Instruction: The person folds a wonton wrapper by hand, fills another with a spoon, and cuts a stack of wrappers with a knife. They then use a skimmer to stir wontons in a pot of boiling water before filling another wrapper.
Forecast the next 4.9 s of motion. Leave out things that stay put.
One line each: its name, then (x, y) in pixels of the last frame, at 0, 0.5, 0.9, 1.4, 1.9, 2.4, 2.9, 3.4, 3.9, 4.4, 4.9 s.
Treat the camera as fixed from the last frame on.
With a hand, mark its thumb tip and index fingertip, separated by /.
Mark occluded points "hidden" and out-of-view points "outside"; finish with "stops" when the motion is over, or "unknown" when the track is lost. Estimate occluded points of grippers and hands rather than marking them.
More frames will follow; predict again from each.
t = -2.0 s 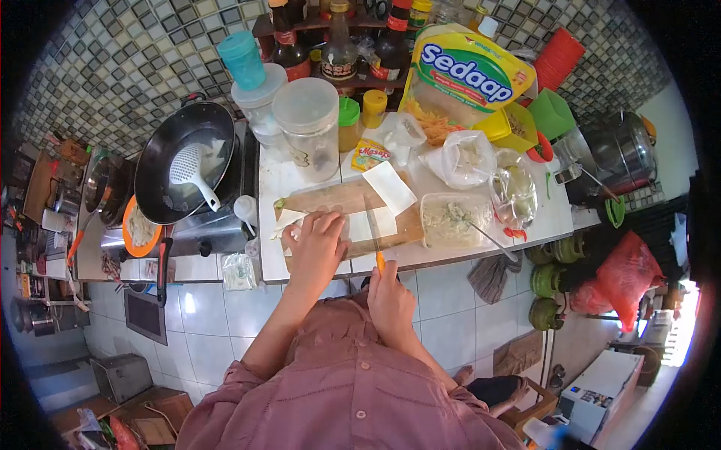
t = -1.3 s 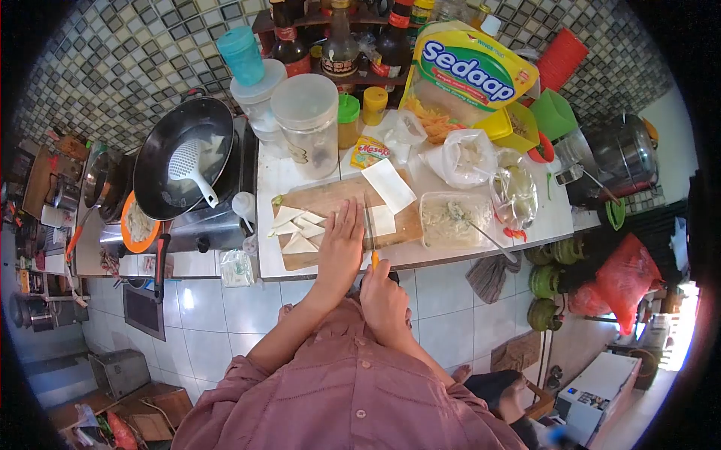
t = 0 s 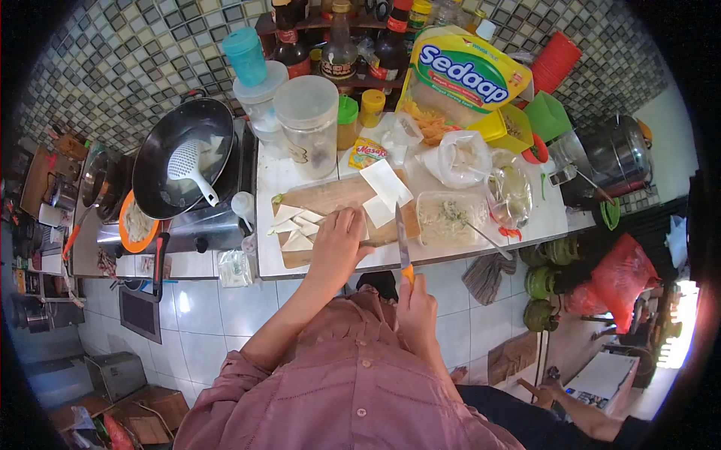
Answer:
orange-handled knife: (403, 243) (415, 241) (420, 242) (422, 242) (428, 246) (404, 227) (400, 222) (399, 221) (399, 225) (402, 228) (402, 222)
small stack of cut wonton wrappers: (379, 210) (386, 213) (385, 212) (348, 199) stops
rectangular wonton wrapper strip: (386, 184) (386, 184) (386, 184) (386, 184) (396, 191) (398, 203) (395, 202) (396, 200) (397, 199) (398, 198) (402, 195)
left hand: (366, 248)/(362, 212) (375, 219)/(368, 209) (386, 223)/(376, 199) (346, 189)/(334, 179) (378, 178)/(374, 170) (375, 219)/(373, 200) (380, 225)/(378, 205) (384, 218)/(381, 196) stops
right hand: (402, 280)/(409, 286) (415, 277)/(419, 285) (420, 279)/(423, 286) (422, 278)/(425, 286) (425, 281)/(427, 287) (409, 261)/(414, 263) (405, 254)/(411, 256) (403, 250)/(410, 255) (402, 254)/(412, 260) (406, 256)/(416, 261) (408, 251)/(417, 256)

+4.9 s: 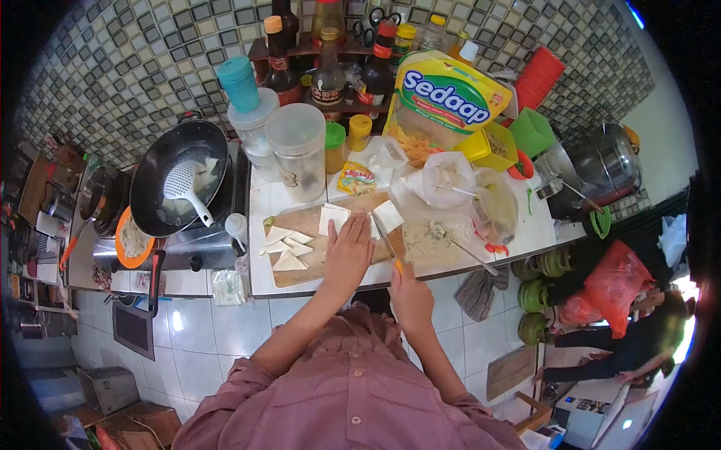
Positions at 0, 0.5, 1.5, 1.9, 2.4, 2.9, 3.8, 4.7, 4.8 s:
orange-handled knife: (388, 242) (421, 255) (412, 255) (405, 252) (411, 249) (356, 243) (354, 236) stops
small stack of cut wonton wrappers: (333, 217) (333, 217) (333, 221) (333, 222) (372, 216) stops
rectangular wonton wrapper strip: (388, 216) (388, 216) (361, 223) hidden hidden hidden hidden hidden hidden
left hand: (373, 242)/(366, 218) (373, 254)/(372, 242) (354, 218)/(352, 209) (331, 222)/(329, 204) (370, 207)/(363, 199) (209, 259)/(214, 254) (249, 296)/(243, 286) (239, 290)/(233, 281) (238, 289)/(234, 281)
right hand: (394, 270)/(403, 274) (426, 285)/(427, 299) (420, 286)/(420, 300) (414, 282)/(416, 295) (419, 281)/(422, 294) (367, 271)/(374, 270) stops

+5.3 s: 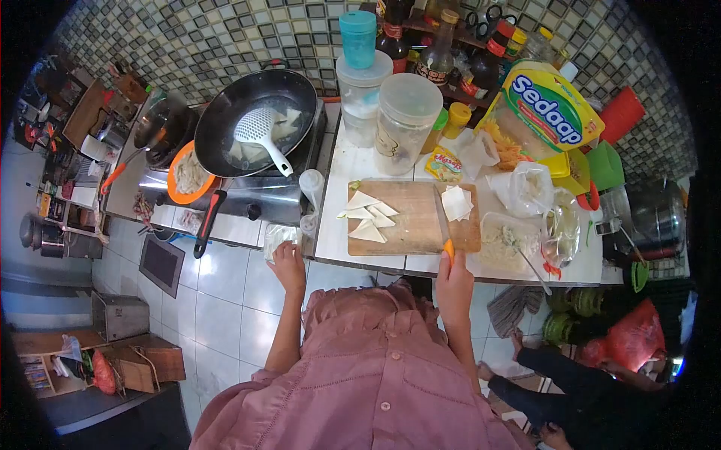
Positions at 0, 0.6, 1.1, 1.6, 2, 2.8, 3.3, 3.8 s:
orange-handled knife: (444, 224) (445, 225) (468, 236) (453, 232) (428, 236) stops
wonton wrapper sheet: (282, 238) (337, 172) (418, 216) stops
left hand: (295, 249)/(293, 247) (342, 210)/(342, 202) (413, 253)/(421, 243) (427, 250)/(429, 232) (407, 239)/(405, 205) (414, 225)/(412, 197) stops
right hand: (445, 254)/(450, 256) (447, 256)/(451, 259) (467, 266)/(467, 271) (453, 269)/(456, 273) (424, 276)/(433, 279) stops

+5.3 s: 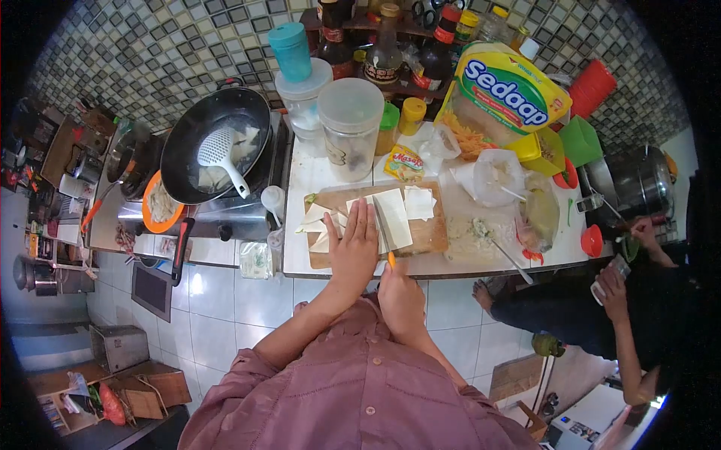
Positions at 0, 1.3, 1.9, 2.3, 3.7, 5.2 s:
orange-handled knife: (385, 233) (381, 220) (411, 208) (418, 205) (396, 240) (389, 247)
wonton wrapper sheet: hidden (382, 217) (391, 219) (393, 218) (424, 204) (424, 204)
rectangular wonton wrapper strip: hidden hidden (368, 230) (361, 224) (384, 227) (384, 222)
right hand: (385, 266)/(397, 271) (384, 251)/(396, 256) (402, 240)/(423, 238) (409, 234)/(416, 236) (400, 274)/(406, 276) (392, 283)/(400, 286)

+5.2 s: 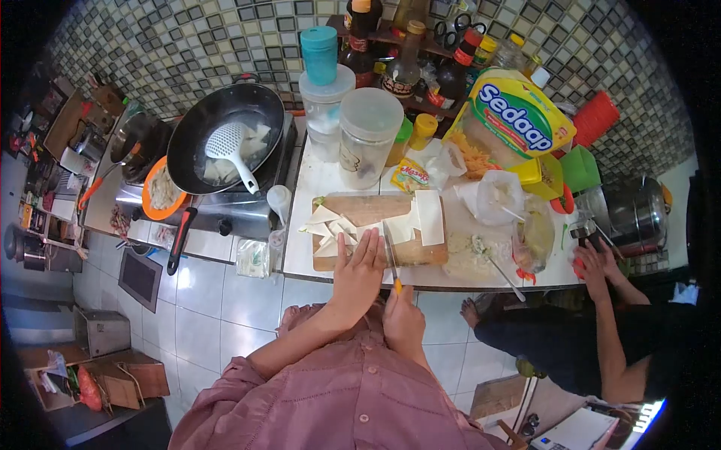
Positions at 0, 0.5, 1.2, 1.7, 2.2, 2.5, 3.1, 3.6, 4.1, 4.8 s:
orange-handled knife: (392, 255) (408, 251) (440, 252) (449, 232) (451, 229) (457, 210) (480, 223) (433, 200) (400, 254) (395, 256)
wonton wrapper sheet: (429, 217) (429, 217) (429, 217) (431, 216) (429, 216) (427, 216) (464, 274) (395, 246) stops
rectangular wonton wrapper strip: (390, 231) (389, 233) (408, 226) (396, 232) (397, 223) (397, 221) hidden hidden hidden hidden
left hand: (378, 265)/(378, 239) (375, 250)/(375, 226) (408, 233)/(402, 216) (395, 229)/(386, 223) (394, 218)/(383, 221) (396, 216)/(385, 218) (429, 238)/(428, 204) (385, 248)/(378, 225) (377, 289)/(380, 257) (384, 260)/(384, 234)
right hand: (392, 291)/(399, 294) (411, 281)/(414, 287) (442, 287)/(440, 297) (433, 236)/(451, 237) (434, 237)/(449, 243) (443, 236)/(446, 241) (480, 270)/(481, 274) (428, 233)/(433, 242) (404, 291)/(409, 293) (394, 294)/(402, 296)

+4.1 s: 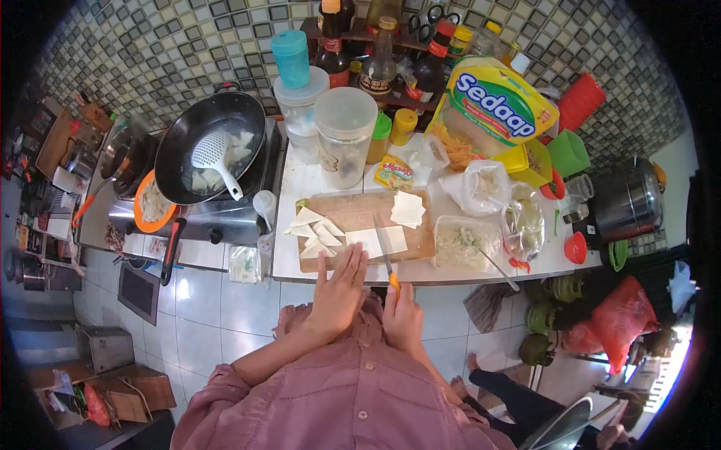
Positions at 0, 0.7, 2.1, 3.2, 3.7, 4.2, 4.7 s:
orange-handled knife: (385, 251) (381, 253) (409, 275) (428, 272) (438, 263) (421, 247) (422, 251)
wonton wrapper sheet: (376, 242) (381, 241) (388, 238) (402, 243) hidden hidden hidden
left hand: (364, 287)/(365, 255) (370, 258)/(367, 231) (367, 273)/(368, 244) (396, 244)/(386, 236) (280, 211)/(283, 224) (258, 275)/(258, 272) (263, 273)/(254, 259)
right hand: (391, 288)/(397, 290) (382, 291)/(391, 292) (407, 312)/(412, 314) (428, 304)/(424, 311) (435, 298)/(431, 308) (422, 285)/(417, 294) (422, 290)/(418, 300)

